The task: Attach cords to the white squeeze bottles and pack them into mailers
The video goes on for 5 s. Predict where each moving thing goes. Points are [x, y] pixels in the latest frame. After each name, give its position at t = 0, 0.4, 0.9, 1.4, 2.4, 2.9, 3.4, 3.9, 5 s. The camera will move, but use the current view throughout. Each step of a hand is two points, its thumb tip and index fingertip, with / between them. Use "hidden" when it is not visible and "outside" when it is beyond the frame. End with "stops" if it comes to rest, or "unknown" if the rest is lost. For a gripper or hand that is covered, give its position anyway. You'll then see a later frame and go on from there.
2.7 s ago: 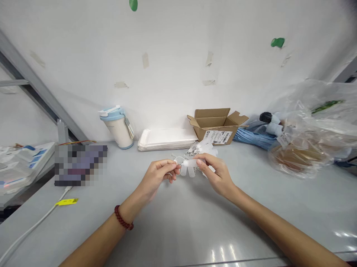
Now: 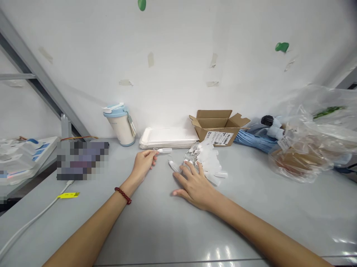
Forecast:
small white squeeze bottle: [175, 167] [181, 169] [192, 156] [191, 157] [190, 161] [188, 163] [191, 162] [187, 163] [162, 156]
left hand: [158, 152]/[159, 154] [158, 149]/[158, 157] [177, 162]/[179, 164] [176, 160]/[178, 164] [179, 164]/[179, 169] [179, 166]/[178, 173] [179, 167]/[179, 177] [178, 166]/[177, 174] [158, 157]/[159, 155]
right hand: [172, 193]/[173, 175] [188, 171]/[182, 167] [198, 156]/[196, 153] [197, 157]/[195, 154] [195, 161]/[191, 161] [195, 163]/[191, 167] [196, 161]/[191, 159] [193, 163]/[190, 159] [184, 178]/[184, 177]

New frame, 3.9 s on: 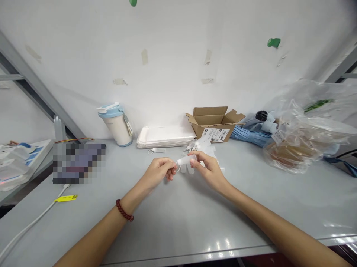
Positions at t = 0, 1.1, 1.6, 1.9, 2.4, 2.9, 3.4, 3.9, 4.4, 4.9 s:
small white squeeze bottle: [186, 160] [161, 154] stops
small white squeeze bottle: hidden [184, 165] [187, 160] [188, 157] [187, 158] [188, 159] [187, 160] [187, 160] [185, 163] [184, 165]
left hand: [177, 164]/[176, 171] [156, 156]/[158, 154] [170, 160]/[172, 164] [173, 161]/[176, 166] [177, 164]/[176, 168] [177, 163]/[175, 167] [177, 163]/[175, 168] [179, 163]/[176, 168] [179, 165]/[176, 170] [179, 166]/[176, 172]
right hand: [192, 160]/[188, 157] [183, 176]/[184, 175] [191, 161]/[188, 160] [194, 156]/[192, 154] [193, 156]/[192, 154] [193, 156]/[192, 155] [193, 157]/[192, 156] [193, 157]/[192, 156] [191, 160]/[191, 160] [190, 161]/[191, 162]

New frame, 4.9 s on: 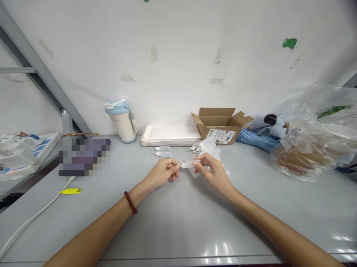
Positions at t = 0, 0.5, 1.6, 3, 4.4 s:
small white squeeze bottle: [188, 165] [188, 164] [178, 153] hidden hidden
small white squeeze bottle: [193, 171] [193, 172] [191, 169] [189, 162] [186, 164]
left hand: [182, 166]/[179, 171] [183, 165]/[179, 172] [172, 155]/[169, 161] [178, 160]/[174, 167] [178, 159]/[176, 167]
right hand: [194, 162]/[195, 162] [194, 162]/[195, 163] [191, 166]/[193, 154] [194, 166]/[189, 163] [192, 168]/[186, 164]

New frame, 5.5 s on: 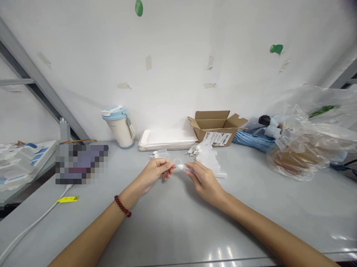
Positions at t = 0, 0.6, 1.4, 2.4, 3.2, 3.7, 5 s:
small white squeeze bottle: [184, 167] [184, 167] [184, 168] [184, 171] [185, 170] [185, 168] [167, 160]
left hand: [175, 163]/[174, 170] [175, 163]/[174, 171] [175, 162]/[174, 169] [180, 167]/[177, 176] [180, 165]/[179, 175] [180, 166]/[176, 175] [168, 162]/[167, 167]
right hand: [189, 171]/[183, 167] [190, 171]/[184, 168] [189, 171]/[183, 168] [190, 174]/[183, 172] [189, 173]/[183, 170] [188, 172]/[183, 168] [204, 163]/[193, 158]

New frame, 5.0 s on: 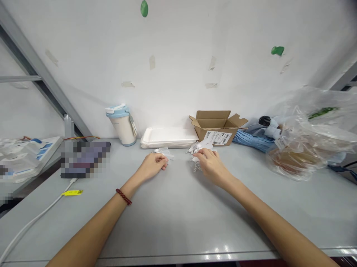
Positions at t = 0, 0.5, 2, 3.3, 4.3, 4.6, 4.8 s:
small white squeeze bottle: [197, 158] [192, 159] [189, 162] [186, 166] stops
left hand: [169, 160]/[168, 164] [175, 162]/[176, 162] [180, 163]/[181, 170] [180, 165]/[179, 173] [178, 162]/[179, 168] [181, 165]/[179, 172] [180, 165]/[179, 171]
right hand: [204, 161]/[193, 156] [195, 160]/[191, 156] [192, 160]/[190, 159] [189, 168]/[187, 166] [191, 163]/[190, 162] stops

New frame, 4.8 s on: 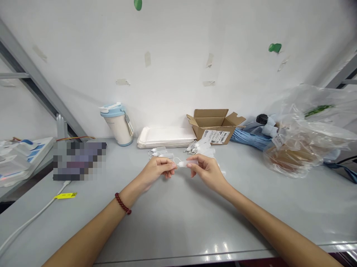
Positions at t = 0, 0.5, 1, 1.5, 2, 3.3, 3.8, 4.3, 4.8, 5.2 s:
small white squeeze bottle: [184, 164] [184, 163] [185, 163] [181, 159] [162, 150] [163, 151] [162, 152] hidden hidden hidden
small white squeeze bottle: hidden hidden hidden hidden hidden [205, 146] [208, 143] [202, 145] [192, 155] [193, 153]
left hand: [177, 164]/[176, 171] [177, 164]/[176, 170] [174, 160]/[174, 168] [172, 158]/[170, 165] [155, 150]/[154, 154] [154, 151]/[152, 147] [153, 151]/[153, 149] [169, 154]/[169, 152] [176, 160]/[178, 164] [178, 163]/[178, 170]
right hand: [188, 164]/[186, 162] [188, 162]/[187, 161] [189, 162]/[187, 163] [190, 159]/[190, 162] [197, 157]/[199, 164] [211, 145]/[206, 144] [215, 141]/[212, 138] [211, 141]/[210, 140] [199, 149]/[197, 152] [200, 147]/[198, 149]

